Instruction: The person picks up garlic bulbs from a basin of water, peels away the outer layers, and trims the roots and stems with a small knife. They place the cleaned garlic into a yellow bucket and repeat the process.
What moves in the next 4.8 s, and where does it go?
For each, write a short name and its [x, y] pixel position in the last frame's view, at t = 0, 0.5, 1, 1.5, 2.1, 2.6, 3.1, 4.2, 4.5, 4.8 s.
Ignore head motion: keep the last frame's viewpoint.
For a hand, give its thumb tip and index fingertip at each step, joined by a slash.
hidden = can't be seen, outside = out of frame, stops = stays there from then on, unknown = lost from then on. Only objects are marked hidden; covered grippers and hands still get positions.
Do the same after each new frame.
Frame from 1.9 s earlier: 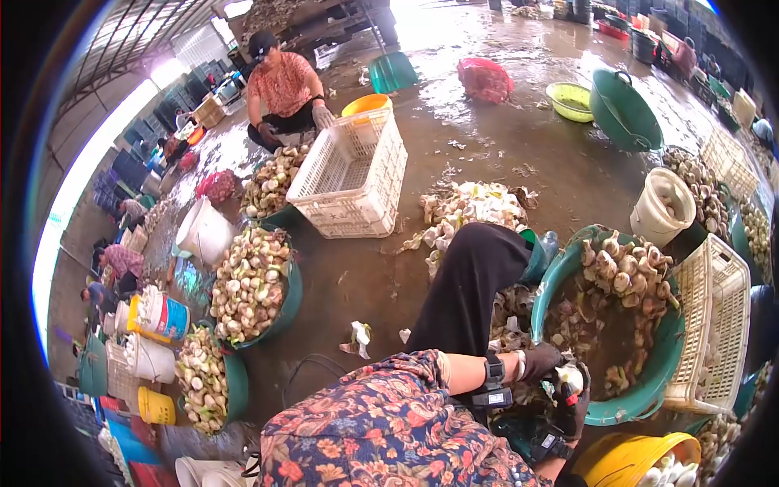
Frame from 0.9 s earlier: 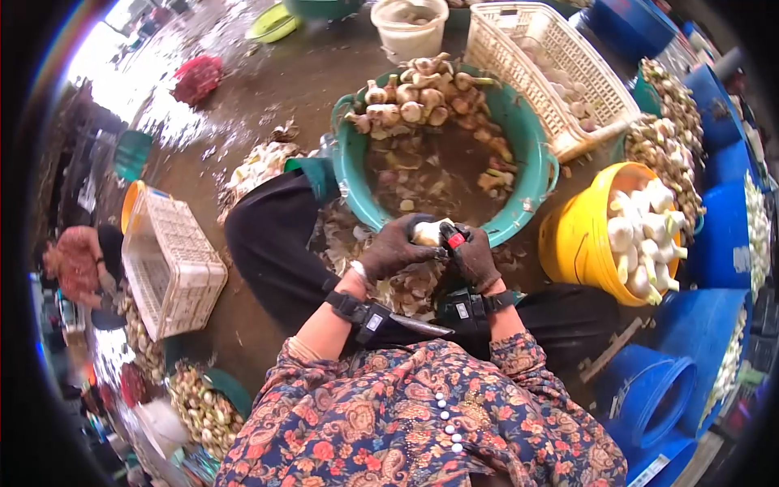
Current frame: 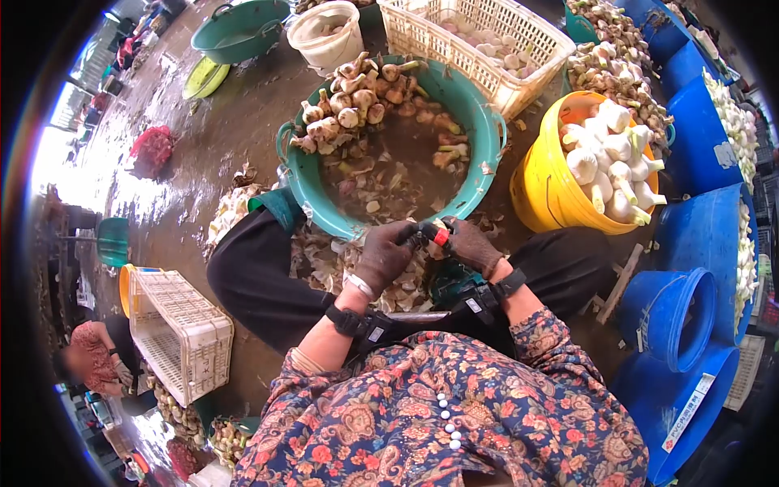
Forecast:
small knife with red band: [437, 235] [464, 208] [459, 211] [489, 186] [521, 158] [455, 181] [463, 188] [465, 194] stops
garlic bulb: [432, 239] [440, 209] [434, 205] [457, 201] [516, 5] hidden hidden hidden hidden hidden
garlic bulb: hidden hidden hidden hidden [444, 162] [435, 185] [430, 199] [435, 202] [439, 197] [439, 193]
left hand: [424, 241]/[424, 228] [418, 248]/[414, 250] [438, 237]/[438, 212] [367, 218]/[375, 225] [453, 165]/[442, 146] [447, 191]/[443, 169] [435, 213]/[431, 187] [399, 256]/[402, 252] [383, 262]/[378, 248] [436, 211]/[431, 189]
right hand: [432, 237]/[439, 231] [451, 202]/[435, 203] [452, 199]/[431, 209] [468, 193]/[446, 202] [525, 134]/[492, 138] [451, 171]/[454, 184] [452, 173]/[432, 195] [453, 184]/[443, 189] [456, 193]/[440, 188] [447, 198]/[439, 189]

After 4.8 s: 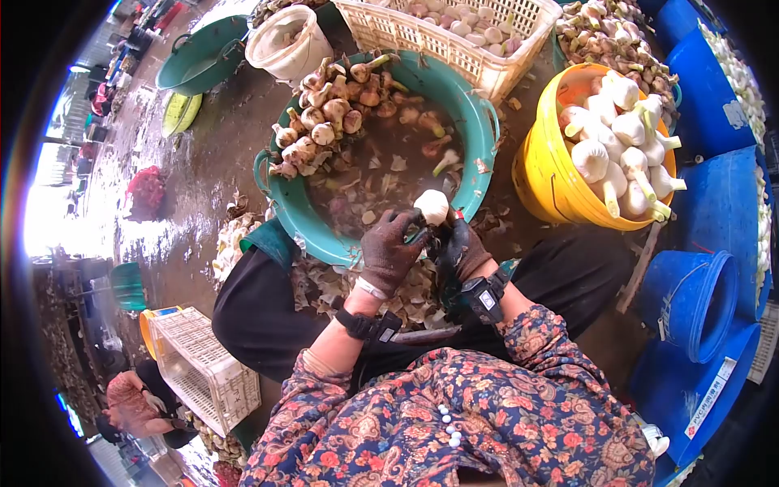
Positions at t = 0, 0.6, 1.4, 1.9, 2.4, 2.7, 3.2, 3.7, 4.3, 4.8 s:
small knife with red band: [456, 215] [456, 213] [577, 126] [459, 197] [457, 218] [450, 230] [455, 230] [434, 247] [426, 255] [419, 262]
garlic bulb: [431, 207] [423, 214] [582, 93] stops
garlic bulb: hidden hidden hidden [433, 189] [422, 218] [425, 241] [431, 229] [409, 250] [416, 250] [406, 237]
left hand: [427, 236]/[417, 213] [379, 242]/[364, 254] [435, 153]/[416, 135] [443, 204]/[438, 182] [421, 231]/[420, 209] [428, 252]/[418, 220] [403, 258]/[402, 241] [419, 265]/[409, 234] [413, 256]/[411, 248] [384, 231]/[394, 232]
right hand: [438, 218]/[429, 207] [439, 211]/[418, 204] [580, 116]/[585, 95] [451, 187]/[460, 203] [446, 201]/[437, 214] [440, 222]/[432, 239] [441, 226]/[431, 212] [428, 240]/[429, 237] [413, 258]/[410, 250] [417, 256]/[410, 237]

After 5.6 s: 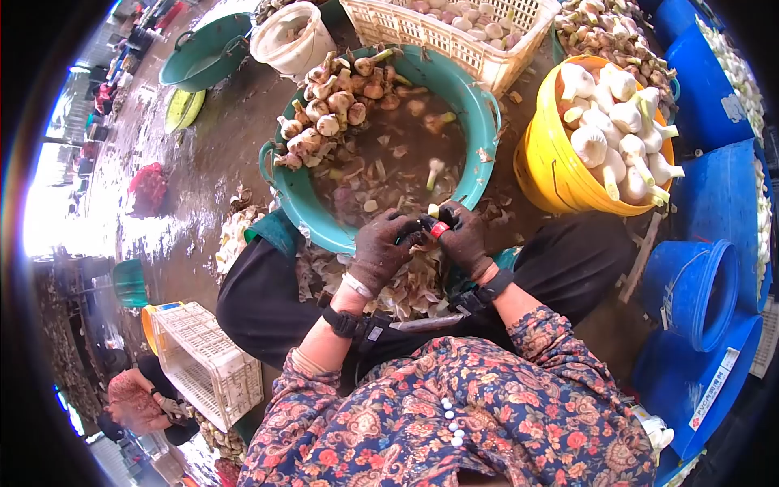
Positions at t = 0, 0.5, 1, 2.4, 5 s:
small knife with red band: [436, 228] [440, 217] [470, 199] [474, 168] [467, 205]
garlic bulb: [425, 231] [432, 230] [445, 210] hidden hidden
garlic bulb: [436, 122] [436, 122] [436, 122] [439, 138] [443, 224]
left hand: [420, 238]/[420, 224] [421, 241]/[419, 227] [401, 282]/[396, 271] [452, 149]/[444, 134] [376, 260]/[381, 243]
right hand: [427, 217]/[434, 219] [430, 208]/[440, 219] [456, 199]/[443, 201] [465, 159]/[464, 170] [448, 219]/[450, 208]

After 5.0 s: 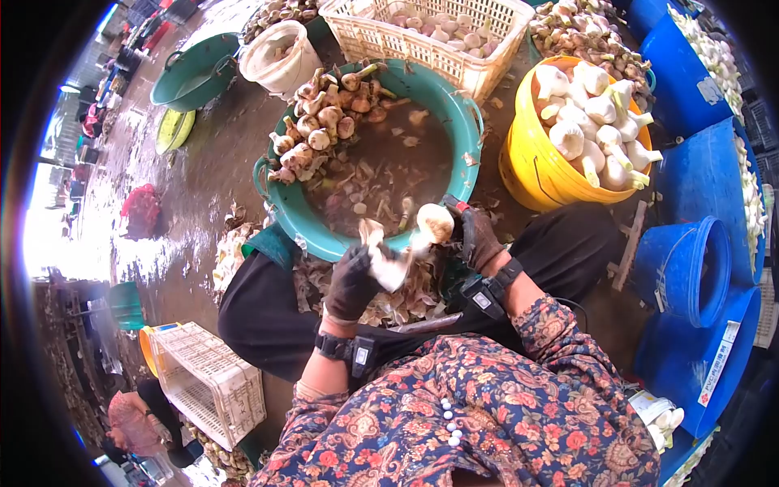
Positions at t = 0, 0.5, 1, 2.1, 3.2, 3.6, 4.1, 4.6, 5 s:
small knife with red band: [456, 205] [447, 211] [445, 213] [431, 251] [478, 227] [477, 237] [474, 242] [472, 243] [463, 257]
garlic bulb: [435, 223] [431, 235] [428, 225] [425, 230] [454, 229] [451, 238] [450, 240] [448, 236] [436, 262]
left hand: [374, 262]/[377, 245] [415, 235]/[411, 228] [418, 233]/[412, 227] [406, 241]/[410, 250] [435, 248]/[433, 234] [432, 251]/[427, 242] [442, 255]/[440, 240] [441, 257]/[430, 244] [363, 224]/[351, 230]
right hand: [439, 219]/[441, 208] [436, 205]/[435, 209] [437, 203]/[447, 217] [426, 239]/[439, 228] [463, 221]/[455, 224] [469, 230]/[447, 235] [467, 232]/[450, 249] [468, 227]/[450, 243] [458, 246]/[445, 264]

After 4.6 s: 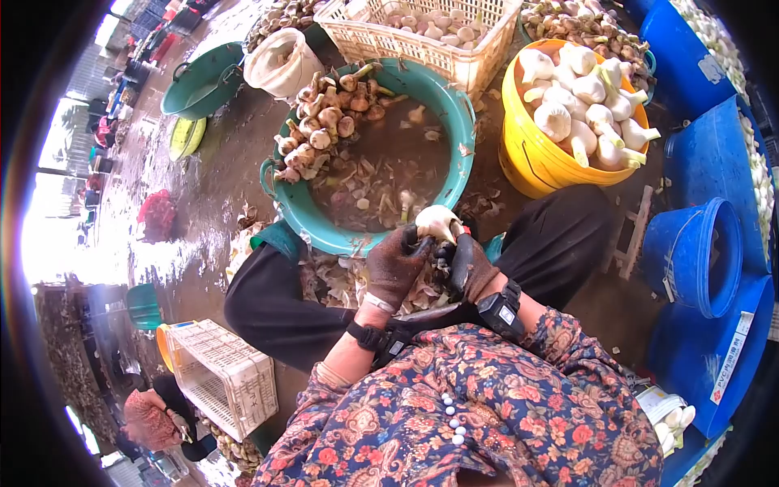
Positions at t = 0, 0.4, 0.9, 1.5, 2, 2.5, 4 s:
small knife with red band: [460, 229] [452, 243] [445, 250] [448, 251] [573, 87] [438, 206] [428, 233]
garlic bulb: [436, 223] [425, 249] [430, 231] [428, 239] [592, 59] hidden hidden
left hand: [429, 243]/[418, 231] [357, 215]/[346, 221] [415, 249]/[413, 242] [386, 244]/[377, 241] [405, 185]/[387, 172] [398, 231]/[396, 226] [409, 246]/[406, 234]
right hand: [456, 213]/[438, 230] [447, 232]/[435, 251] [437, 241]/[441, 236] [438, 248]/[444, 233] [566, 78]/[580, 71] [430, 198]/[439, 188] [416, 229]/[425, 228]

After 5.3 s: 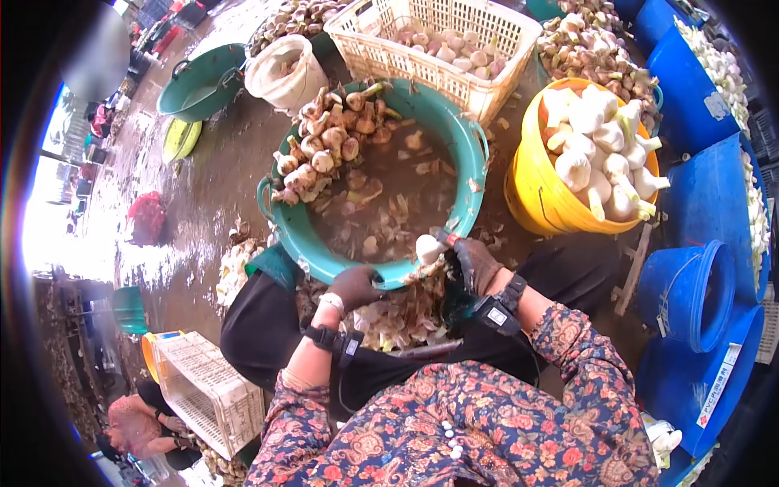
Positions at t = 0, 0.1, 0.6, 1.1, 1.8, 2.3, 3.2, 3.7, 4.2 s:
small knife with red band: [447, 237] [456, 218] [467, 187] [450, 197] [428, 218] [421, 258] hidden hidden [426, 214]
garlic bulb: [430, 248] [430, 217] hidden hidden hidden hidden hidden hidden hidden
garlic bulb: [414, 141] [414, 141] [414, 141] [434, 203] [415, 234] [409, 238] [437, 216] hidden hidden
garlic bulb: hidden hidden hidden hidden hidden hidden hidden [321, 161] [409, 225]
left hand: [386, 293]/[378, 280] [389, 248]/[378, 231] [423, 145]/[414, 123] [446, 216]/[440, 185] [421, 243]/[404, 207] [392, 235]/[394, 227] [367, 318]/[371, 319] [332, 158]/[316, 157] [418, 237]/[410, 216]
right hand: [441, 234]/[436, 239] [449, 199]/[438, 211] [456, 170]/[443, 197] [444, 188]/[451, 199] [417, 220]/[419, 239] [408, 259]/[400, 236] [436, 213]/[429, 211] [483, 148]/[450, 166] [415, 206]/[417, 220]

